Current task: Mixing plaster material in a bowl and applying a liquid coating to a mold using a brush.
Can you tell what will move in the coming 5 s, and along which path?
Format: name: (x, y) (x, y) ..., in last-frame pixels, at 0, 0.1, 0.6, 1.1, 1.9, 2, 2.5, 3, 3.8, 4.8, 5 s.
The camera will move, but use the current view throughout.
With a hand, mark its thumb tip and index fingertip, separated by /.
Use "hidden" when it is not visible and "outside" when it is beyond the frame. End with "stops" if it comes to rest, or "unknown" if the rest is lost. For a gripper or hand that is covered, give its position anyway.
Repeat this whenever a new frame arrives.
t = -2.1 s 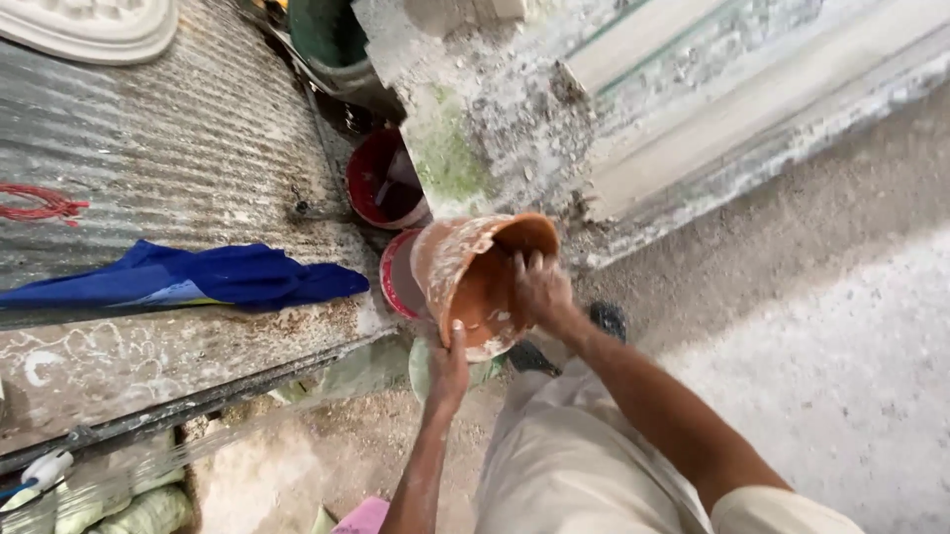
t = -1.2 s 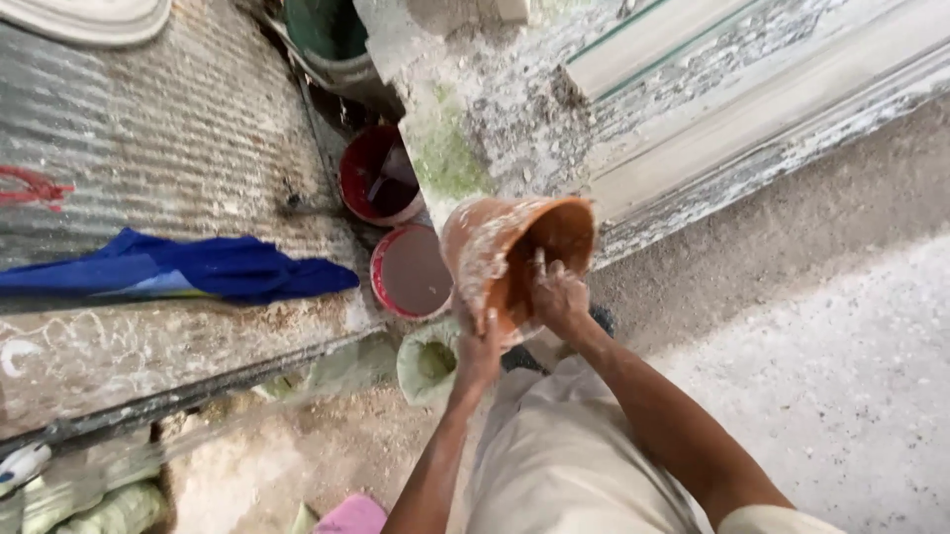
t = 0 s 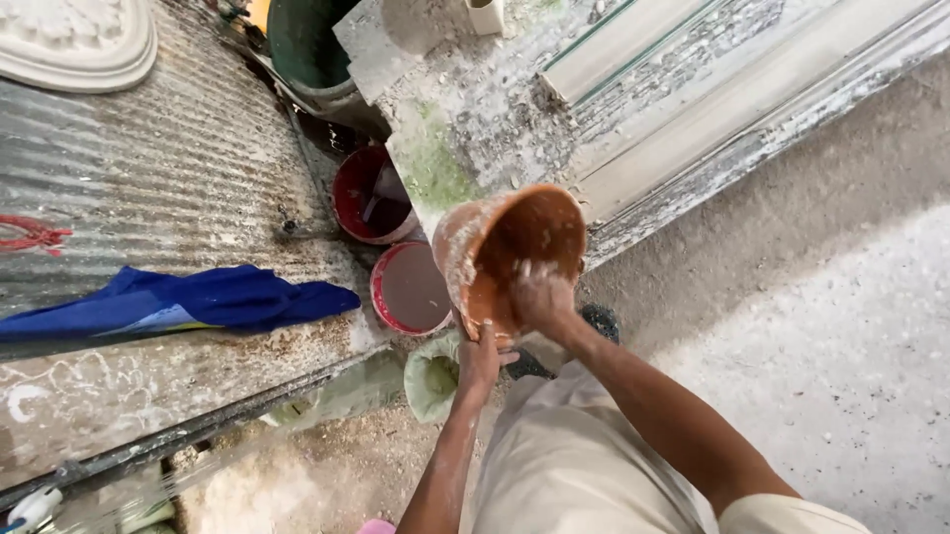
orange plastic bucket: (509, 263) (502, 268) (508, 271) (505, 285) (523, 278) (525, 288) (508, 276) (497, 280) (488, 278) (470, 257) (451, 256)
metal putty scraper: (478, 290) (474, 293) (470, 289) (504, 282) (509, 286) (535, 280) (556, 256) (559, 268) (554, 274) (565, 255) (518, 291)
left hand: (486, 328)/(454, 321) (473, 323)/(447, 320) (447, 320)/(437, 305) (448, 312)/(445, 290) (469, 313)/(464, 264) (476, 313)/(473, 268) (486, 295)/(490, 246) (478, 321)/(452, 280) (491, 319)/(451, 312) (474, 322)/(482, 312) (469, 315)/(483, 310)
right hand: (515, 295)/(519, 275) (482, 314)/(499, 302) (480, 317)/(482, 294) (507, 295)/(515, 292) (517, 298)/(530, 299) (523, 300)/(537, 282) (555, 290)/(573, 281) (579, 317)/(582, 294) (561, 322)/(572, 313) (563, 313)/(573, 301) (545, 328)/(553, 307)

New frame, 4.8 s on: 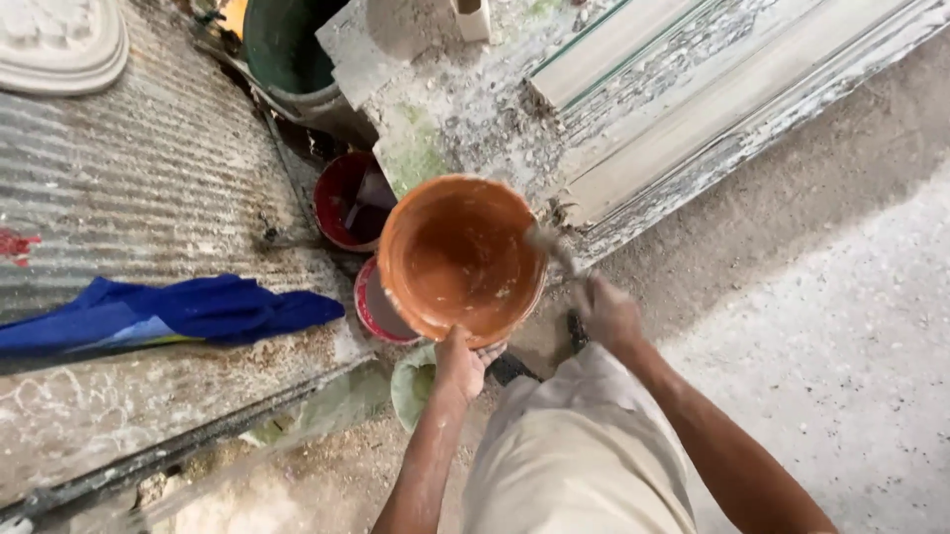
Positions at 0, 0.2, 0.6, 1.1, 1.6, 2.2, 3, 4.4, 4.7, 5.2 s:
orange plastic bucket: (462, 260) (444, 259) (457, 265) (455, 265) (451, 258) (449, 264) (497, 267) (489, 277) (494, 288) (490, 281)
metal putty scraper: (557, 255) (512, 292) (567, 238) (551, 235) (577, 219) (541, 237) (474, 224) (509, 208) (537, 185) (575, 235)
left hand: (469, 324)/(476, 315) (464, 318)/(477, 312) (470, 315)/(473, 310) (457, 321)/(461, 317) (448, 323)/(450, 329) (438, 319)/(443, 334) (458, 313)/(451, 319) (467, 299)/(455, 254) (462, 309)/(450, 257) (445, 316)/(440, 279)
right hand: (557, 312)/(566, 301) (541, 327)/(547, 307) (567, 267)/(578, 262) (554, 263)/(566, 267) (569, 265)/(573, 270) (573, 257)/(584, 262) (489, 243)/(498, 228) (527, 273)/(535, 261) (540, 235)/(558, 217) (570, 252)/(586, 251)

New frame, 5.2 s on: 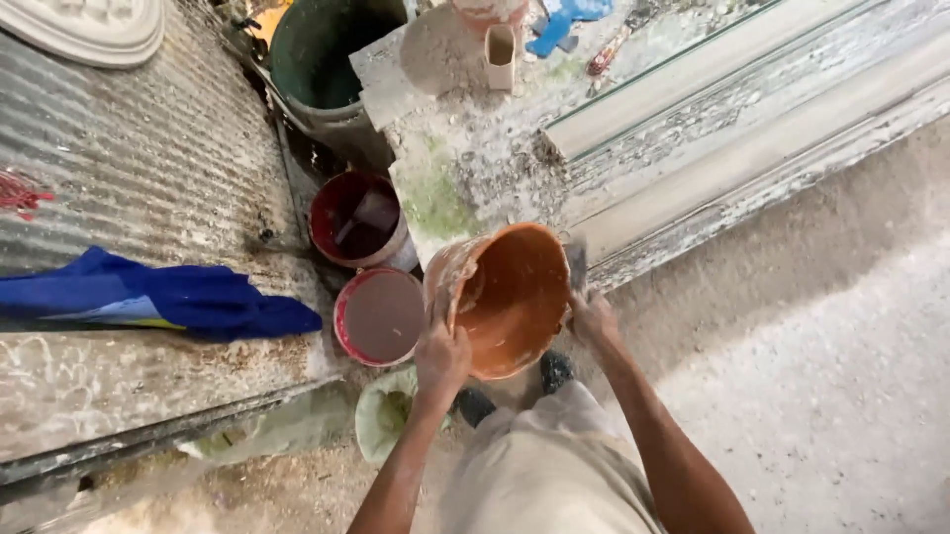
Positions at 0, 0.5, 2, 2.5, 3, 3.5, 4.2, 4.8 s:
metal putty scraper: (577, 270) (573, 261) (501, 314) (545, 275) (469, 325) (461, 328) (495, 339) (535, 312)
left hand: (452, 327)/(451, 292) (433, 330)/(415, 298) (465, 341)/(434, 300) (482, 334)/(465, 324) (475, 334)/(434, 330) (472, 347)/(431, 342) (481, 337)/(435, 322) (502, 308)/(450, 296)
right hand: (572, 284)/(584, 286) (570, 296)/(564, 312) (503, 322)/(509, 312) (554, 301)/(544, 277) (526, 303)/(520, 281) (484, 352)/(471, 334) (522, 357)/(507, 325) (571, 326)/(566, 315)

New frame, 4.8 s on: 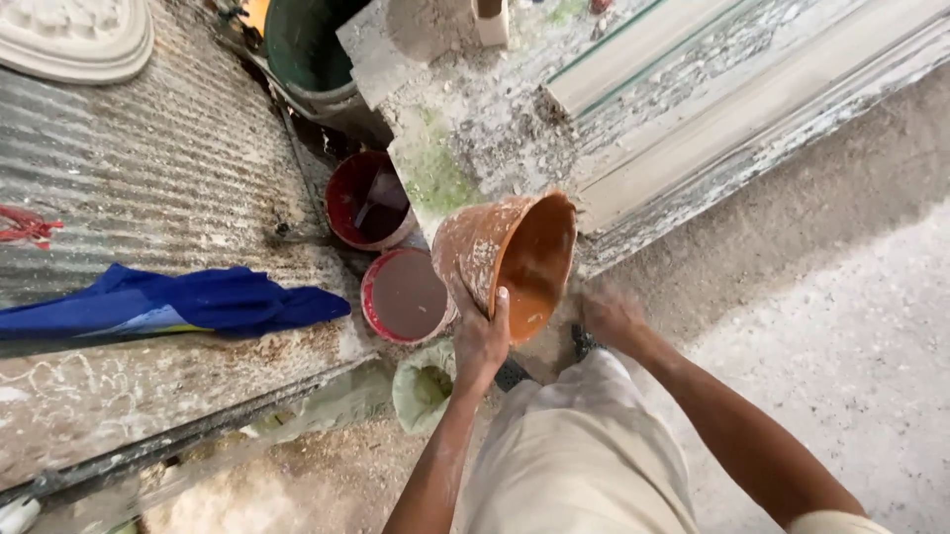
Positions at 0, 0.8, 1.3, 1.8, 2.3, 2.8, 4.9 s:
metal putty scraper: (546, 289) (536, 317) (547, 299) (510, 324) (566, 276) (545, 316) (536, 275)
left hand: (502, 292)/(452, 282) (494, 312)/(452, 303) (494, 314)/(457, 309) (501, 319)/(457, 312) (495, 317)/(460, 313) (481, 291)/(448, 287) unknown
right hand: (584, 301)/(580, 290) (568, 342)/(555, 327) (554, 352)/(555, 335) (532, 342)/(531, 317) (577, 309)/(579, 284) (592, 325)/(582, 310) (550, 287)/(561, 280)

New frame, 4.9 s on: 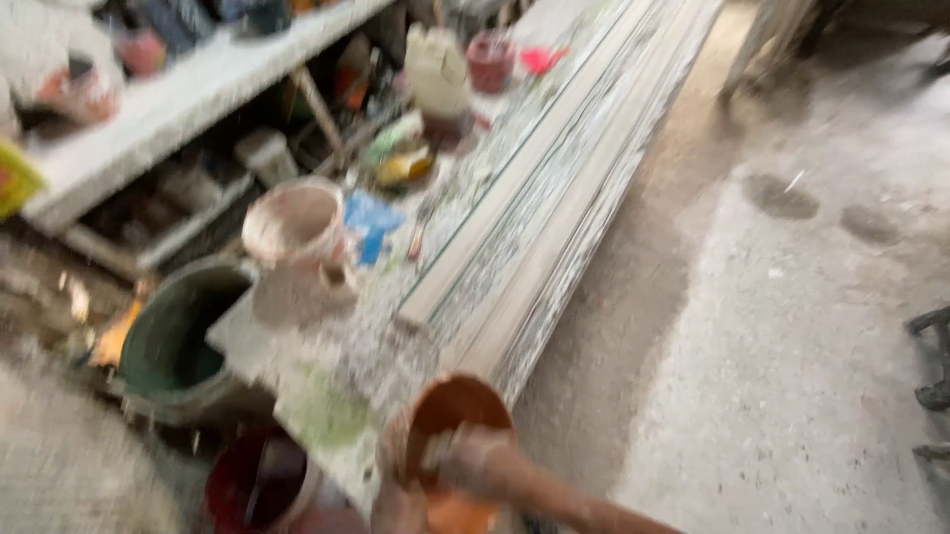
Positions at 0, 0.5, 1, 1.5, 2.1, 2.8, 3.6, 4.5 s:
orange plastic bucket: hidden (373, 497) (374, 500) (386, 469) (415, 472) outside outside (331, 382)
metal putty scraper: (436, 451) (490, 450) (501, 446) (493, 461) (455, 444) (385, 409) outside (500, 342)
right hand: (451, 455)/(458, 445) (514, 468)/(498, 449) (524, 467)/(525, 442) (523, 490)/(508, 468) (492, 462)/(483, 447) (389, 473)/(386, 483) outside (518, 351)/(526, 378)

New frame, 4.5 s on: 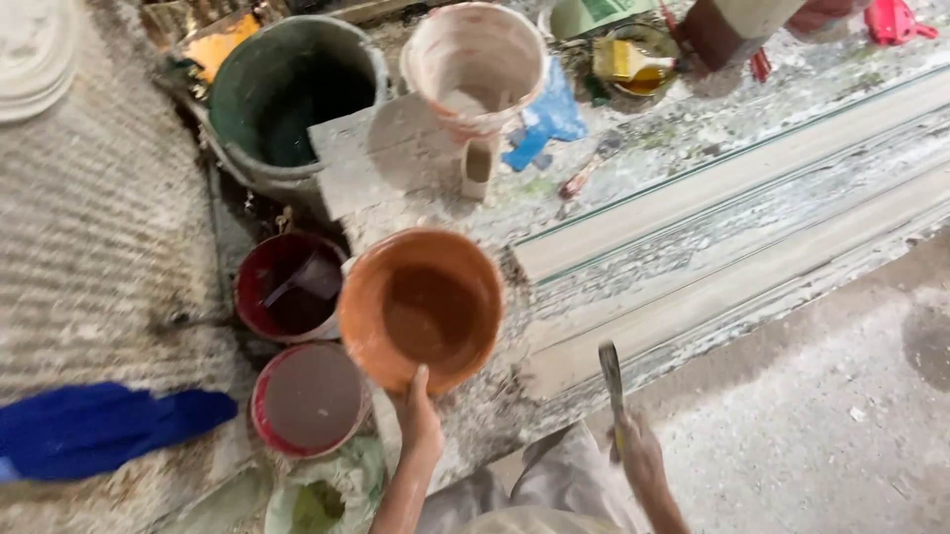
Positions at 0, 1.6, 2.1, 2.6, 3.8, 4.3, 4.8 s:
orange plastic bucket: (422, 309) (431, 319) (438, 331) (430, 454) (516, 497) (490, 475) (472, 487)
metal putty scraper: (613, 386) (631, 142) (631, 142) (631, 142) hidden hidden hidden
wide yellow-bristled brush: (629, 62) outside (750, 109) (417, 472) (459, 472) (483, 441) (473, 527)
left hand: (424, 370)/(413, 361) (479, 350)/(459, 348) (450, 386)/(436, 385) (383, 484)/(369, 447) (458, 527)/(449, 458) outside/(428, 503) outside/(397, 519)
right hand: (625, 410)/(611, 435) outside (734, 156)/(743, 164) (434, 477)/(390, 465) (469, 467)/(448, 456) (469, 456)/(470, 464) (489, 508)/(477, 501)

